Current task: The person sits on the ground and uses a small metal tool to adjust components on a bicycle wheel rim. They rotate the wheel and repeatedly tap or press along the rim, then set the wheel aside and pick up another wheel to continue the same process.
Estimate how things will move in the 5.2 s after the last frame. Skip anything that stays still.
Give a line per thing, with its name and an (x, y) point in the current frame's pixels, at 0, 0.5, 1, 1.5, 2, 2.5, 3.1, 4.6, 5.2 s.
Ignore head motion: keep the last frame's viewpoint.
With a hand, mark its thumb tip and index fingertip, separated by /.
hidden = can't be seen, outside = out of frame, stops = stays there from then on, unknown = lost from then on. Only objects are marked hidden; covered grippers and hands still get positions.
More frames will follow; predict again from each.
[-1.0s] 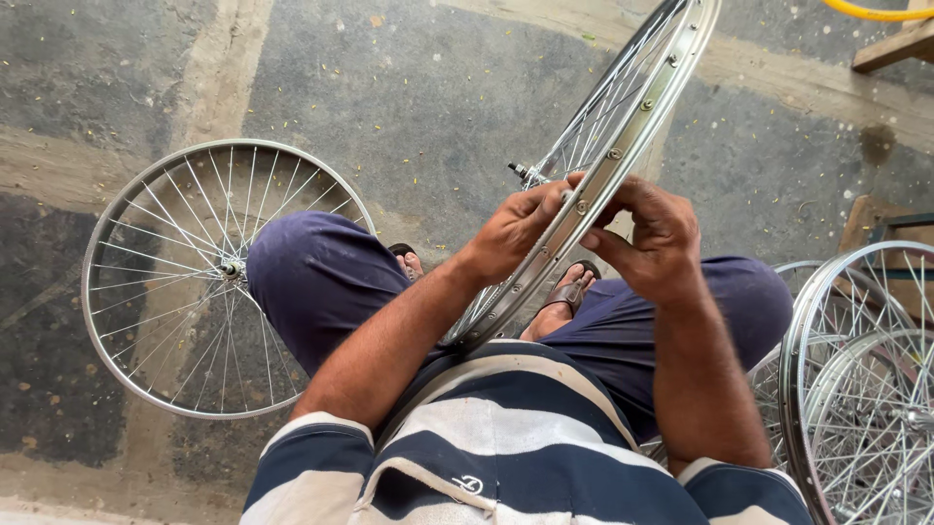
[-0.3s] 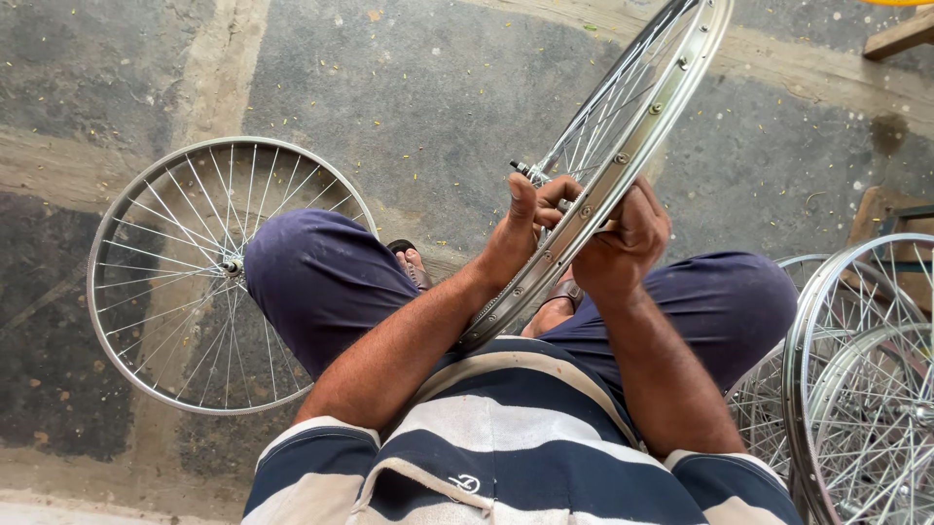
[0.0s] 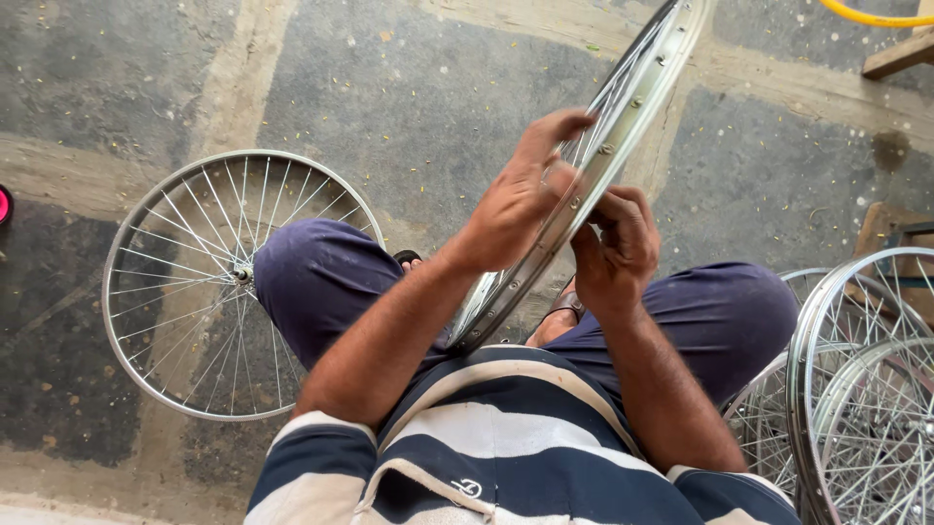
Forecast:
silver spoked bicycle wheel: (584, 175) (587, 153) (583, 150) (580, 163) (586, 160) (584, 171) (592, 170) (585, 181) (584, 180)
left hand: (574, 186)/(581, 124) (537, 286)/(539, 190) (532, 297)/(504, 199) (535, 303)/(512, 198) (534, 303)/(505, 198) (535, 298)/(525, 215) (535, 300)/(536, 225) (510, 327)/(505, 288) (534, 320)/(515, 270)
right hand: (570, 219)/(585, 208) (577, 189)/(573, 167) (576, 209)/(555, 176) (561, 233)/(577, 199) (580, 225)/(549, 199) (556, 227)/(565, 203) (537, 230)/(539, 189) (592, 209)/(590, 194) (540, 194)/(583, 199)

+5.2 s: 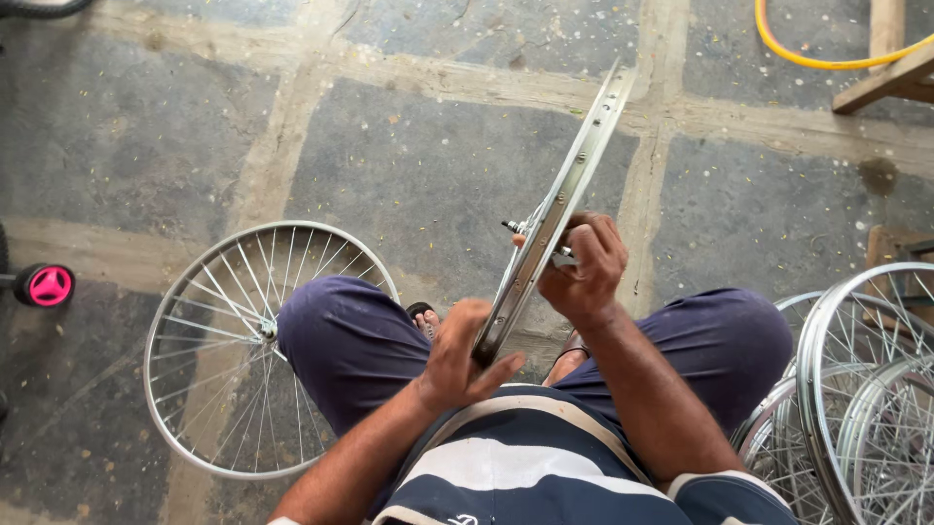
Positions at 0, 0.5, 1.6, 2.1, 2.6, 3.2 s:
silver spoked bicycle wheel: (555, 222) (566, 196) (563, 197) (556, 210) (566, 199) (568, 199)
left hand: (523, 354)/(501, 308) (550, 313)/(516, 234) (543, 319)/(503, 240) (556, 258)/(543, 162) (549, 310)/(521, 222) (560, 311)/(519, 224)
right hand: (518, 238)/(556, 239) (563, 245)/(540, 225) (530, 250)/(540, 231) (585, 243)/(578, 226) (566, 247)/(553, 217) (579, 254)/(553, 220)

